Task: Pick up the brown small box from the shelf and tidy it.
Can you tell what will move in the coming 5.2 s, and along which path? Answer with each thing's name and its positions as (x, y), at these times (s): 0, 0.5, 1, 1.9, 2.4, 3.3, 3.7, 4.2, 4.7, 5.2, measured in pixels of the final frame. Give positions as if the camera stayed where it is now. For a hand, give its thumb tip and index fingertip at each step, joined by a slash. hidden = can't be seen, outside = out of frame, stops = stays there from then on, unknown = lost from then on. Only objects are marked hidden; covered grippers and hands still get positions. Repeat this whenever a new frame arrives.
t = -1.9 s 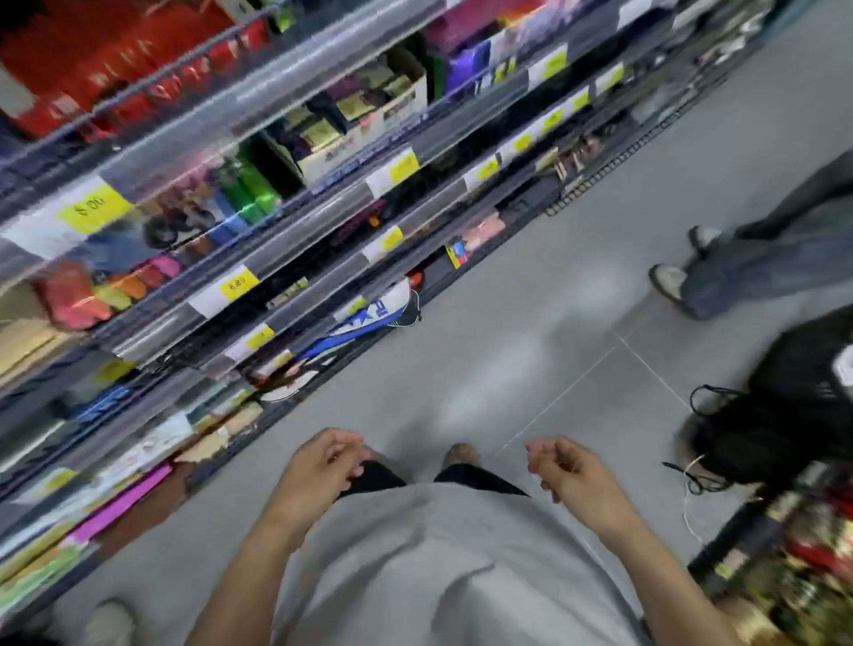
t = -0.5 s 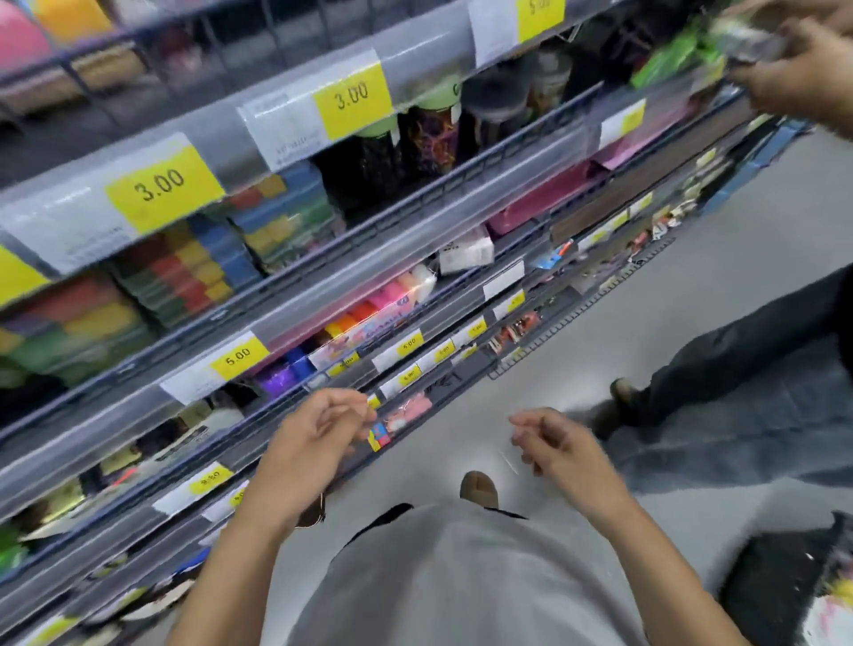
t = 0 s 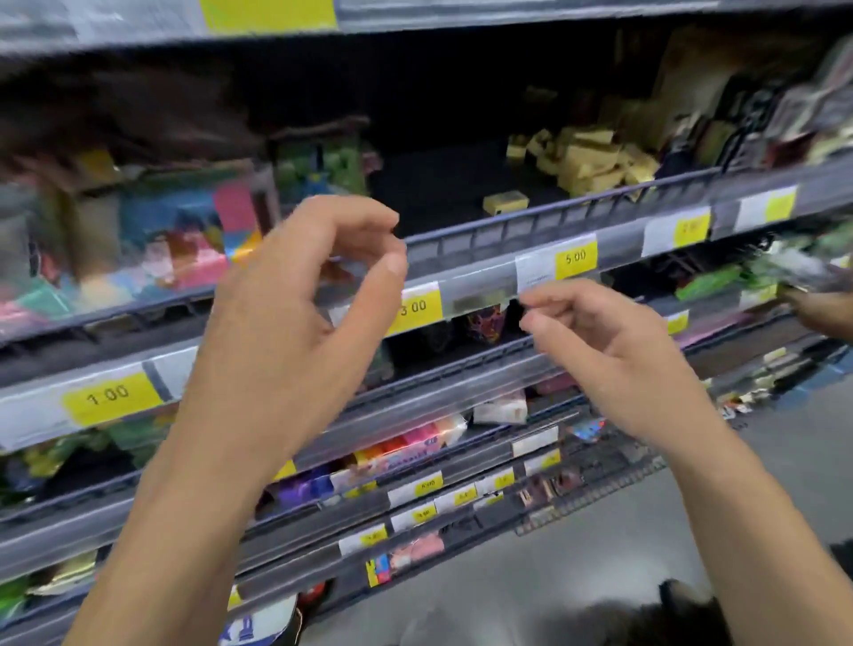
small yellow boxed eraser: (505, 202) (504, 194) (460, 131) (437, 128) (445, 79) (421, 122) (425, 111) (429, 117) (424, 120) (429, 101)
small yellow boxed eraser: hidden hidden hidden hidden (491, 136) (433, 144) (439, 140) (440, 144) (436, 147) (439, 133)
small yellow boxed eraser: hidden hidden hidden hidden hidden hidden (509, 146) (457, 154) (452, 149) (454, 130)
left hand: (389, 254)/(396, 220) (446, 246)/(433, 227) (484, 158)/(428, 161) (466, 147)/(457, 148) (471, 87)/(483, 72) (462, 124)/(454, 120) (504, 115)/(464, 123) (473, 160)/(472, 139) (471, 163)/(467, 140) (501, 141)/(468, 114)
right hand: (530, 325)/(518, 308) (505, 195)/(481, 181) (467, 173)/(457, 141) (592, 160)/(583, 133) (481, 151)/(489, 109) (560, 169)/(591, 162) (502, 178)/(503, 110) (493, 161)/(488, 80) (596, 137)/(573, 116) (505, 143)/(513, 101)

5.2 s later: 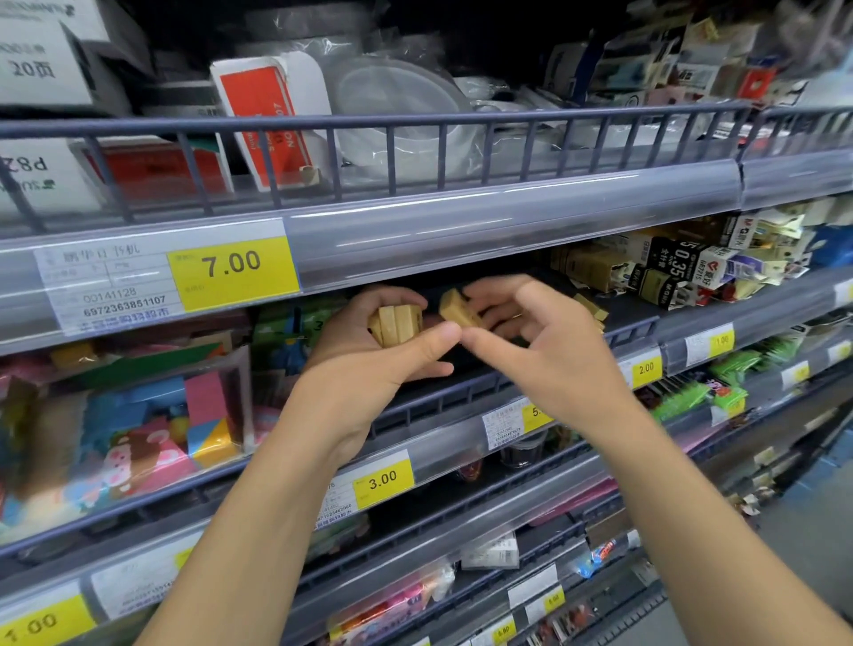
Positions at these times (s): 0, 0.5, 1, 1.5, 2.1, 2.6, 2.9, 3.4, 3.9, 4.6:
small yellow boxed eraser: (385, 326) (383, 328) (387, 333) (380, 338) outside outside outside hidden hidden hidden
small yellow boxed eraser: (401, 324) (400, 326) (403, 332) (397, 335) outside outside outside hidden hidden hidden
small yellow boxed eraser: (414, 321) (416, 323) (417, 329) (413, 334) outside outside outside hidden hidden hidden
small yellow boxed eraser: (458, 310) (432, 337) (431, 345) (430, 350) outside outside outside hidden hidden hidden
small yellow boxed eraser: hidden hidden hidden (517, 294) outside outside outside outside outside hidden
left hand: (456, 332)/(426, 304) (456, 340)/(433, 319) (449, 343)/(438, 323) (445, 339)/(433, 328) outside outside outside unknown
right hand: (460, 332)/(465, 294) (468, 328)/(452, 304) (541, 305)/(516, 283) (502, 302)/(504, 273) outside outside outside outside outside unknown

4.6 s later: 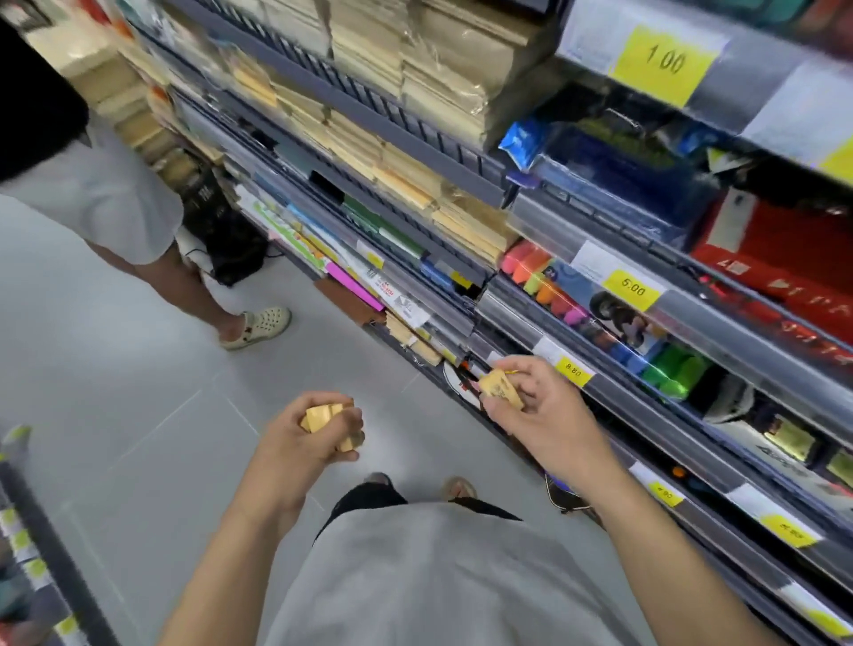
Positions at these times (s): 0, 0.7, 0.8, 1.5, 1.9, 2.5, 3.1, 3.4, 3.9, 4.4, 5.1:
small yellow boxed eraser: (313, 420) (530, 19) outside outside outside outside outside hidden hidden outside outside
small yellow boxed eraser: (324, 417) (554, 24) outside outside hidden outside outside hidden hidden outside outside
small yellow boxed eraser: (335, 414) (574, 31) outside outside hidden outside hidden hidden hidden outside outside
small yellow boxed eraser: (344, 426) (576, 79) (627, 31) outside outside outside outside hidden hidden outside outside
small yellow boxed eraser: (501, 390) (733, 158) (809, 112) outside outside outside hidden hidden hidden hidden hidden
left hand: (361, 412)/(353, 403) (601, 43)/(607, 30) outside unknown
right hand: (484, 399)/(492, 366) (681, 190)/(727, 123) (745, 154)/(805, 70) outside outside outside outside unknown

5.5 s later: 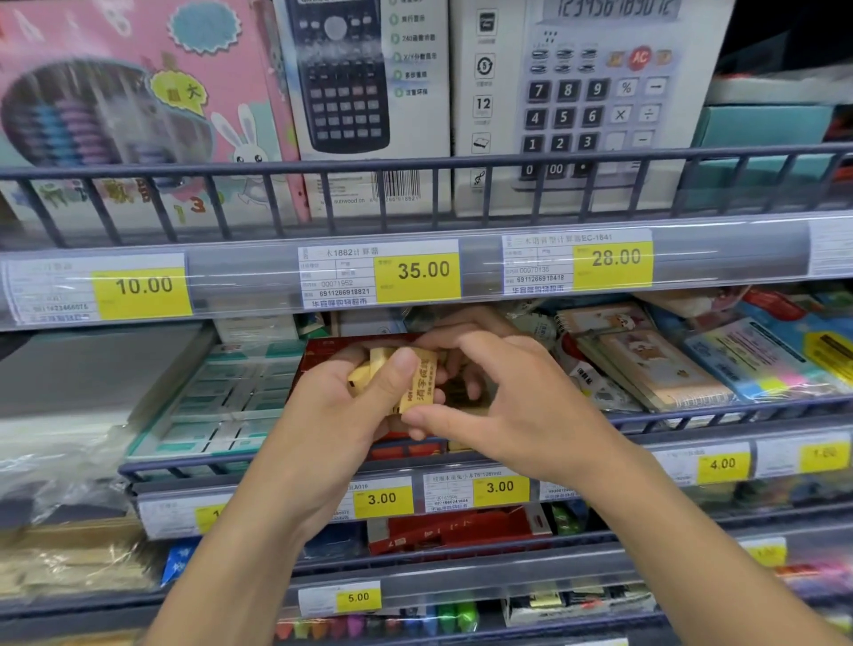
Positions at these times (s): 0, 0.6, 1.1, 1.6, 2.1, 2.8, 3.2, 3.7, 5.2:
small yellow boxed eraser: (360, 377) (361, 372) (351, 364) (350, 366) (372, 369) (381, 377) (405, 391) (393, 382) (418, 364)
small yellow boxed eraser: (378, 362) (377, 356) (366, 352) (365, 353) (419, 382) (431, 395) (465, 390) (453, 357) hidden
small yellow boxed eraser: (418, 380) (460, 366) (473, 419) stops
left hand: (402, 349)/(419, 364) (405, 346)/(414, 351) (393, 342)/(396, 340) (392, 344)/(395, 346) (410, 325)/(443, 400) (424, 325)/(443, 382) (452, 366)/(460, 395) (434, 349)/(447, 383) (429, 351)/(437, 361)
right hand: (405, 415)/(422, 371) (477, 364)/(472, 364) (472, 408)/(487, 410) (460, 411)/(494, 411) (451, 390)/(420, 345) (444, 378)/(440, 360) (465, 365)/(451, 342) (456, 386)/(458, 345) (432, 387)/(421, 360)

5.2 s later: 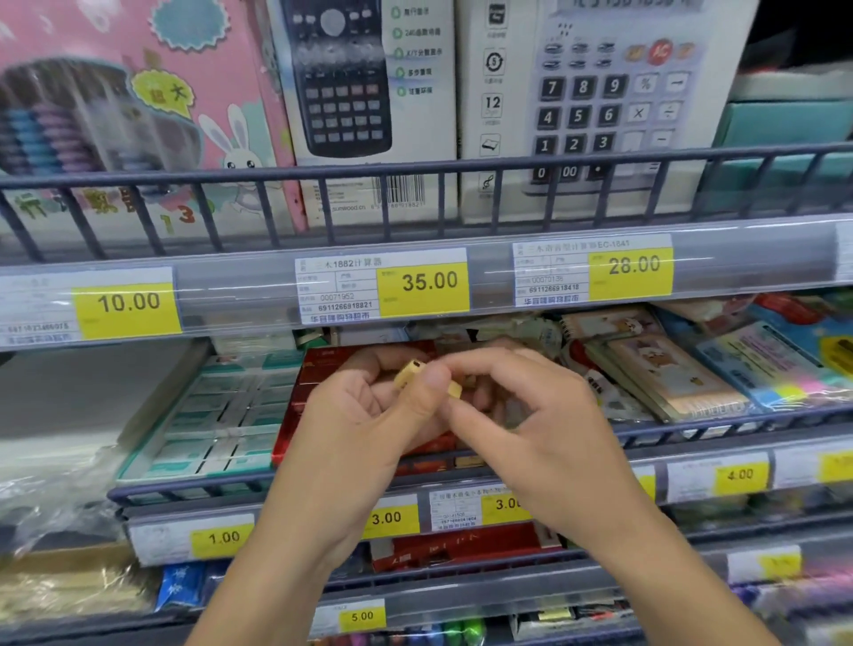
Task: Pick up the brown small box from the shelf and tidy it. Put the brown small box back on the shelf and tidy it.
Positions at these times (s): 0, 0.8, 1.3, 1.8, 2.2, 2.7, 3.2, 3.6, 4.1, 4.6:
small yellow boxed eraser: (424, 378) (492, 366) (509, 374) (510, 371) (505, 369) (494, 399) hidden hidden hidden hidden
left hand: (436, 366)/(443, 374) (447, 379)/(444, 377) (461, 448)/(444, 420) (458, 446)/(444, 421) (454, 443)/(443, 422) (414, 448)/(427, 422) outside outside outside outside
right hand: (439, 403)/(427, 375) (501, 384)/(492, 358) (520, 371)/(502, 363) (503, 373)/(497, 367) (489, 376)/(494, 365) (517, 391)/(510, 379) outside outside outside outside

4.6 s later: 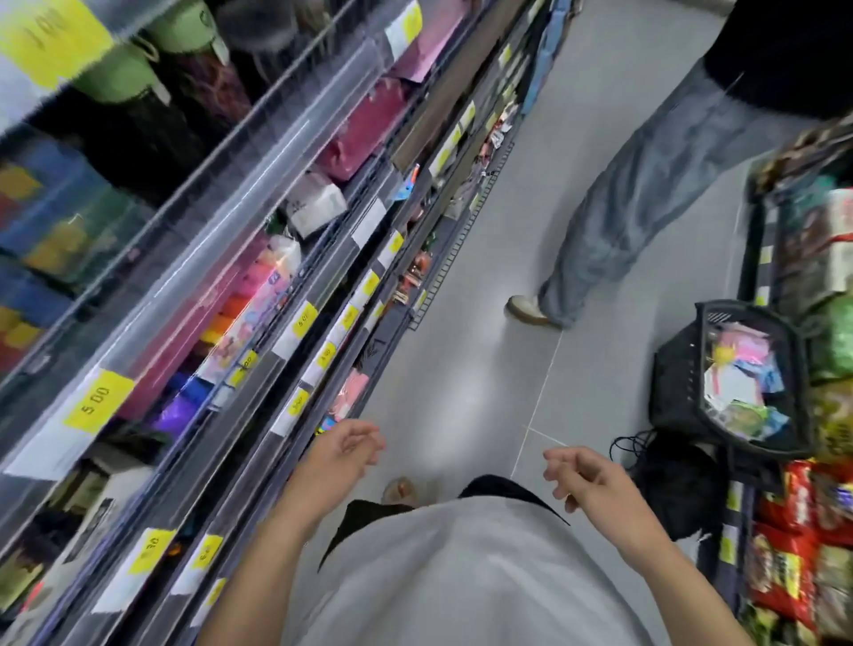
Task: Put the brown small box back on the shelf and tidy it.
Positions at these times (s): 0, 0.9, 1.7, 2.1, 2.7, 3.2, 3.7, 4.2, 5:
left hand: (373, 439)/(378, 433) (344, 81)/(332, 73) outside outside outside outside outside outside outside
right hand: (555, 469)/(544, 460) (455, 105)/(442, 97) outside outside outside outside outside outside outside

